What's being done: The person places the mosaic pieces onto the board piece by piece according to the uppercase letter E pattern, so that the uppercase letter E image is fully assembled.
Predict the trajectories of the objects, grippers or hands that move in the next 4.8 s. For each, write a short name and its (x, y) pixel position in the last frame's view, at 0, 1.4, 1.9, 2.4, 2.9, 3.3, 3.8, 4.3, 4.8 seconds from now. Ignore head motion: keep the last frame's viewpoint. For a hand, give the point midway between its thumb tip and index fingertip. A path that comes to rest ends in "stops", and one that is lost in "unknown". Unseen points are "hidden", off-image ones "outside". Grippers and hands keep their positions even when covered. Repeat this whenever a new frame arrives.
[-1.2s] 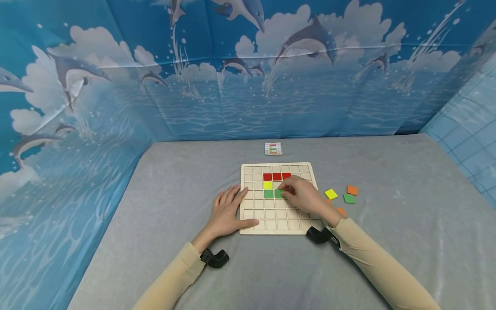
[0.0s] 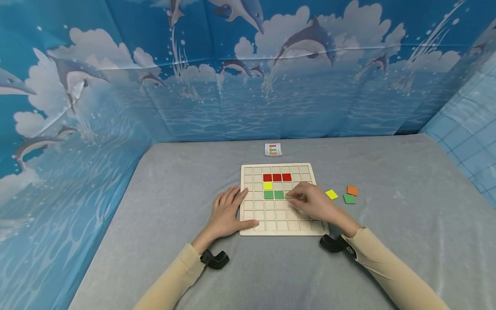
green square tile: (350, 199) (349, 199) (349, 201) (346, 198) (313, 195) (297, 195) (289, 195) stops
right hand: (296, 199) (354, 199) (354, 202) (351, 201) (324, 198) (307, 195) (299, 194) stops

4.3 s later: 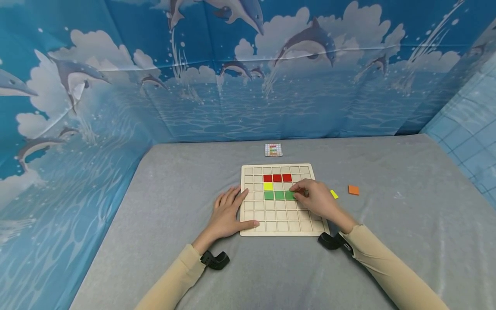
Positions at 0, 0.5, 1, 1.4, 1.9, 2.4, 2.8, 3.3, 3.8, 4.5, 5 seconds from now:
yellow square tile: (334, 195) (334, 195) (334, 195) (334, 195) (334, 195) (334, 195) (332, 195) (334, 194) (329, 194) (297, 191) (273, 198)
right hand: (299, 194) (298, 194) (299, 196) (299, 198) (315, 188) (335, 197) (339, 198) (341, 197) (337, 196) (306, 192) (283, 198)

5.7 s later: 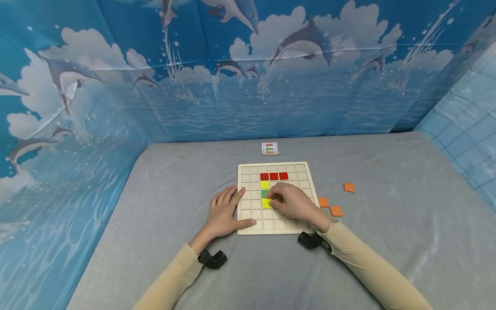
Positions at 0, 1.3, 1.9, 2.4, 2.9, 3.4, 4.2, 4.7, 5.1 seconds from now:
orange square tile: (323, 202) (323, 202) (323, 202) (323, 202) (323, 200) (323, 198) (319, 192) (286, 205) (271, 215)
right hand: (276, 201) (278, 207) (312, 199) (326, 200) (330, 201) (330, 200) (324, 193) (294, 208) (280, 217)

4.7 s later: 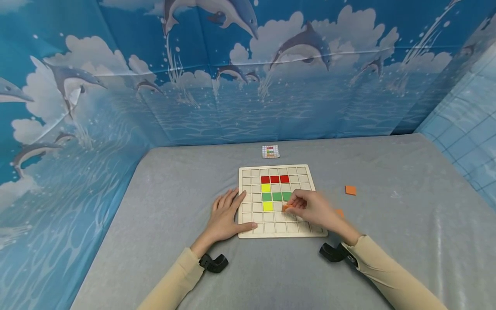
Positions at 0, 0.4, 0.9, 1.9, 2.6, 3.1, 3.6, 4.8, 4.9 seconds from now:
orange square tile: (287, 208) (272, 218) stops
right hand: (296, 210) (281, 219) (276, 216) (279, 222) (310, 215) (331, 214) (341, 221) (340, 215) (338, 214)

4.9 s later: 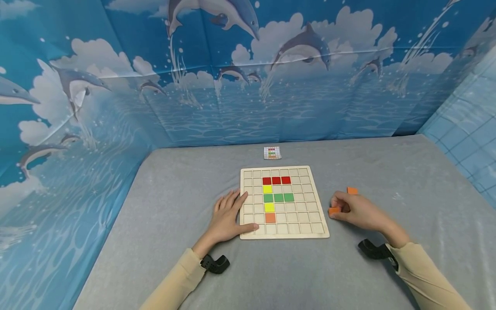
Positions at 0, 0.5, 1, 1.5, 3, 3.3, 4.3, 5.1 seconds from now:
orange square tile: (334, 211) (330, 203) (311, 205) (286, 215) (281, 218) stops
right hand: (340, 213) (335, 207) (319, 208) (295, 216) (291, 217) (295, 215) (359, 187) (353, 197)

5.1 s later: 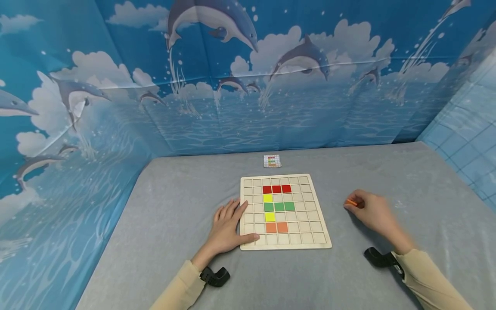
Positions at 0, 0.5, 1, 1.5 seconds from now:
orange square tile: (351, 202) (324, 211) (301, 223) hidden
right hand: (354, 205) (330, 214) (310, 225) unknown

